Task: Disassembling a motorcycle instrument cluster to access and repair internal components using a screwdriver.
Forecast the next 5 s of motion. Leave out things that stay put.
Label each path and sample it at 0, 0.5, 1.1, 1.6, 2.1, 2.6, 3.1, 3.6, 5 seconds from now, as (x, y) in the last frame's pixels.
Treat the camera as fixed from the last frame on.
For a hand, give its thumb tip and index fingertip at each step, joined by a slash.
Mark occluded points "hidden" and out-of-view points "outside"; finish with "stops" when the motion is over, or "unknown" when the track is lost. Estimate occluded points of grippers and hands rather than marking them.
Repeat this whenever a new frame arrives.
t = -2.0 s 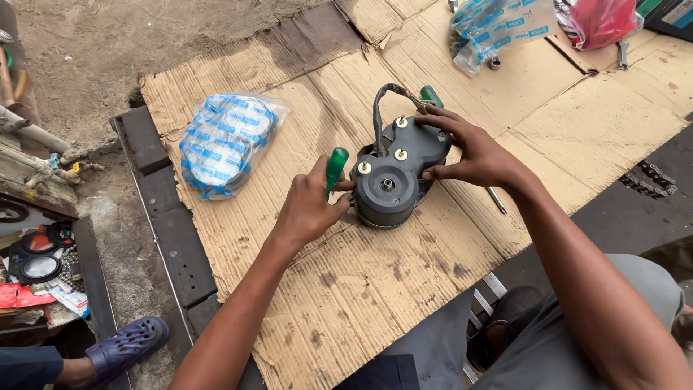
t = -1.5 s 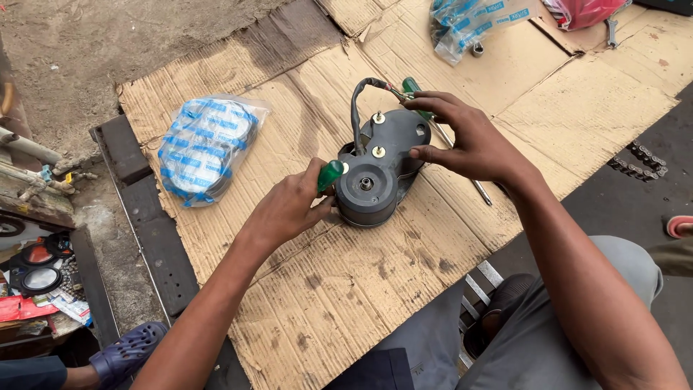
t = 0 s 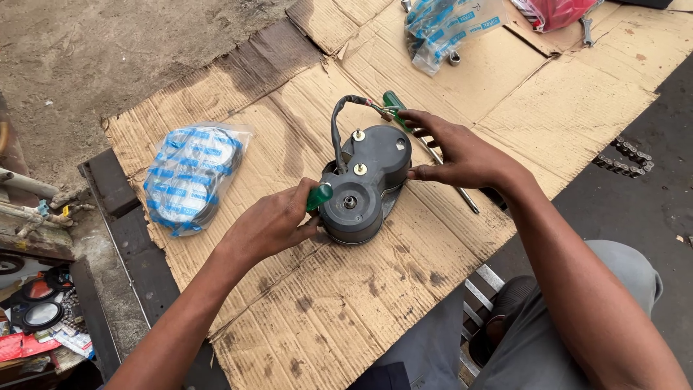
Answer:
small green screwdriver with yellow shaft sleeve: (316, 198) (317, 197) (317, 198) (317, 198) (316, 196) (317, 197) (318, 197) (316, 199) (258, 215)
left hand: (315, 223)/(313, 191) (315, 224)/(316, 185) (315, 225)/(317, 191) (316, 224)/(317, 191) (316, 225)/(315, 191) (316, 224)/(316, 191) (319, 226)/(318, 191) (317, 226)/(317, 193) (367, 231)/(304, 180)
right hand: (407, 181)/(403, 110) (407, 180)/(403, 114) (408, 181)/(403, 116) (402, 186)/(390, 116) (401, 186)/(390, 116) (401, 187)/(388, 117) (400, 193)/(387, 118) (397, 193)/(385, 118) (394, 186)/(387, 118)

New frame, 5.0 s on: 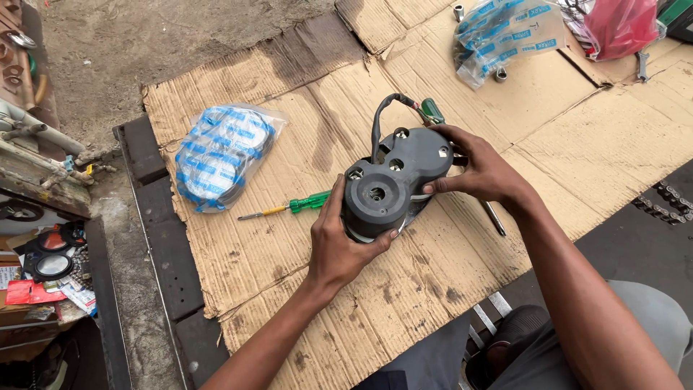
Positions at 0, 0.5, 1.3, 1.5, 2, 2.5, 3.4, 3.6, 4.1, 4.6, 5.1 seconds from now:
small green screwdriver with yellow shaft sleeve: (288, 207) (288, 207) (288, 207) (288, 207) (288, 207) (288, 207) (288, 207) (297, 201) (411, 145) (300, 164) (297, 159)
black plastic rear cover of instrument cluster: (396, 178) (407, 96) (546, 108) stops
white twin-gauge body with wiring harness: (378, 117) (378, 117) (396, 185) (396, 181) (353, 132) (355, 143) (247, 129) (238, 141) (259, 145) (286, 142) (287, 143)
black front bezel with two round lenses: hidden (419, 206) (421, 206) (422, 204) (361, 134) (355, 144) (200, 137) (188, 153) (205, 159) (239, 156) (246, 148)
left hand: (396, 237)/(339, 177) (345, 114)/(327, 91) (403, 239)/(345, 160) (404, 228)/(338, 157) (286, 131)/(336, 131) (286, 117)/(307, 148) (191, 120)/(276, 80) (174, 132)/(253, 90) (183, 141)/(247, 105) (219, 131)/(281, 110) (238, 134)/(295, 117)
right hand: (429, 196)/(429, 127) (452, 120)/(485, 55) (564, 121)/(610, 101) (460, 185)/(453, 121) (420, 141)/(438, 78) (398, 130)/(405, 120) (338, 202)/(331, 189) (320, 208)/(318, 182) (426, 160)/(438, 142) (330, 181)/(322, 156) (311, 177)/(314, 159)

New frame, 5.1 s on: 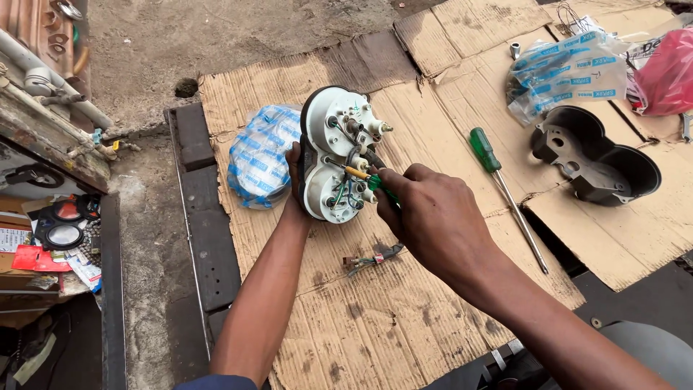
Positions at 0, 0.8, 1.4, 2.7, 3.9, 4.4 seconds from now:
small green screwdriver with yellow shaft sleeve: (370, 179) (385, 177) (391, 173) (374, 182) (394, 189) (384, 182)
white twin-gauge body with wiring harness: (338, 156) (350, 160) (349, 162) (349, 167) (359, 177) (355, 176)
black front bezel with two round lenses: (306, 156) (321, 158) (321, 161) (319, 162) (331, 172) (326, 171)
left hand: (302, 142)/(354, 134) (308, 145)/(353, 134) (311, 146)/(360, 140) (310, 142)/(355, 139) (321, 153)/(361, 149) (318, 150)/(363, 144)
right hand: (377, 197)/(380, 180) (390, 192)/(410, 190) (387, 188)/(420, 199) (402, 194)/(423, 202) (394, 198)/(419, 194) (392, 191)/(420, 187)

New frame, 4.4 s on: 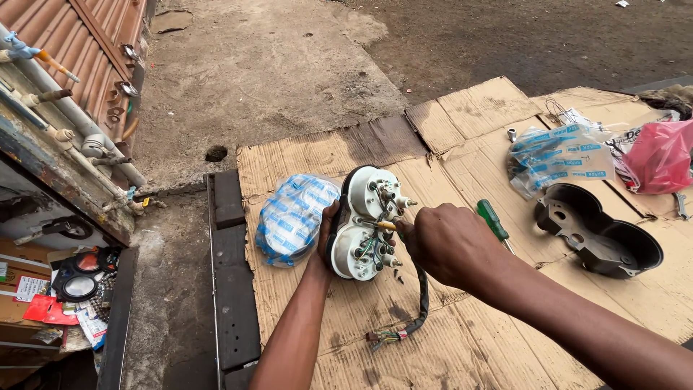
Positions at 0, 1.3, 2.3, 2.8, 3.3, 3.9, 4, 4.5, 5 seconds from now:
small green screwdriver with yellow shaft sleeve: (394, 227) (455, 259) stops
white twin-gauge body with wiring harness: (366, 224) (378, 216) (376, 201) (379, 202) (379, 204) (379, 208) (378, 207) (373, 209) (419, 229)
black front bezel with two round lenses: (340, 219) (356, 215) (358, 203) (360, 203) (360, 203) (359, 205) (358, 205) (345, 205) (394, 219)
left hand: (334, 200)/(374, 197) (353, 200)/(386, 207) (355, 202)/(375, 205) (356, 203)/(375, 194) (359, 205)/(376, 196) (354, 206)/(375, 197) (357, 207)/(376, 200) (331, 196)/(391, 200) (400, 231)/(423, 216)
right hand: (401, 236)/(425, 234) (391, 219)/(396, 216) (375, 210)/(387, 211) (378, 212)/(386, 210) (379, 218)/(384, 214) (382, 221)/(388, 213) (380, 222)/(385, 213) (446, 250)/(450, 244) (419, 242)/(470, 196)

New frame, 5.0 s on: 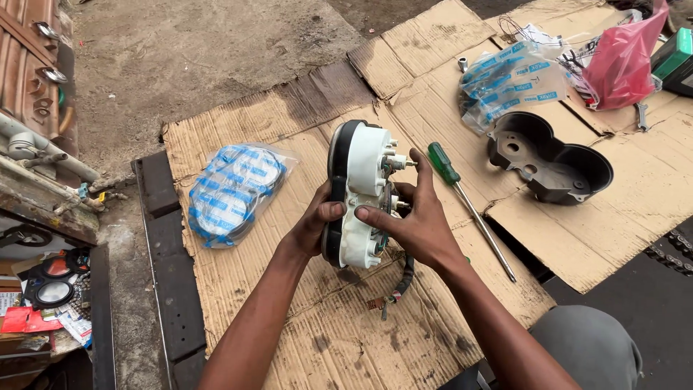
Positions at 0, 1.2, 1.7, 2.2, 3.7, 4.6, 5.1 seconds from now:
small green screwdriver with yellow shaft sleeve: (398, 229) (398, 229) (398, 229) (398, 229) (426, 228) (437, 302) (436, 303)
white twin-gauge body with wiring harness: (366, 196) (458, 202) (498, 233) (490, 228) (337, 294) stops
black front bezel with two round lenses: (337, 191) (302, 183) (292, 184) (310, 182) (331, 178) stops
left hand: (339, 205)/(373, 179) (256, 167)/(316, 147) (248, 180)/(280, 161) (283, 165)/(304, 156) (316, 245)/(363, 226) (340, 250)/(365, 219) (341, 251)/(364, 221)
right hand: (363, 213)/(421, 148) (495, 164)/(454, 157) (541, 174)/(487, 158) (556, 187)/(515, 164) (445, 251)/(456, 235) (460, 337)/(458, 301) (461, 335)/(457, 304)

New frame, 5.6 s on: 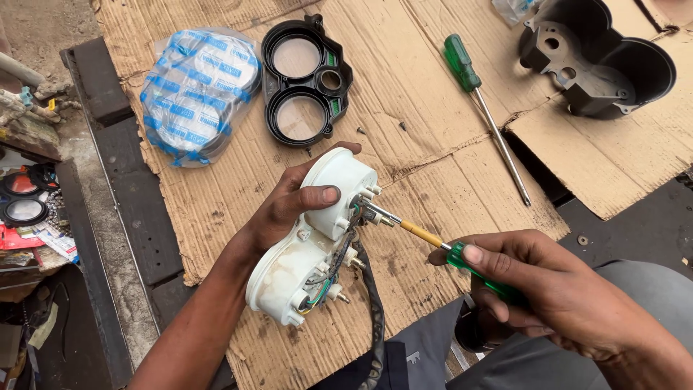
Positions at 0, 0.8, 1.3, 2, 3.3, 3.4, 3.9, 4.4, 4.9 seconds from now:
small green screwdriver with yellow shaft sleeve: (445, 247) (437, 233) (440, 222) (435, 274) (419, 259) (416, 257) (420, 251) (415, 243) (426, 216)
left hand: (330, 198)/(358, 153) (329, 184)/(356, 149) (324, 177)/(352, 147) (311, 176)/(345, 152) (319, 179)/(348, 153) (319, 178)/(348, 152) (321, 181)/(351, 152) (305, 169)/(346, 151) (308, 184)/(358, 162)
right hand: (469, 244)/(452, 267) (458, 244)/(452, 260) (463, 239)/(464, 226) (454, 302)/(461, 269) (439, 290)/(435, 248) (424, 278)/(431, 250) (440, 261)/(438, 278) (430, 246)/(424, 266) (440, 209)/(450, 235)

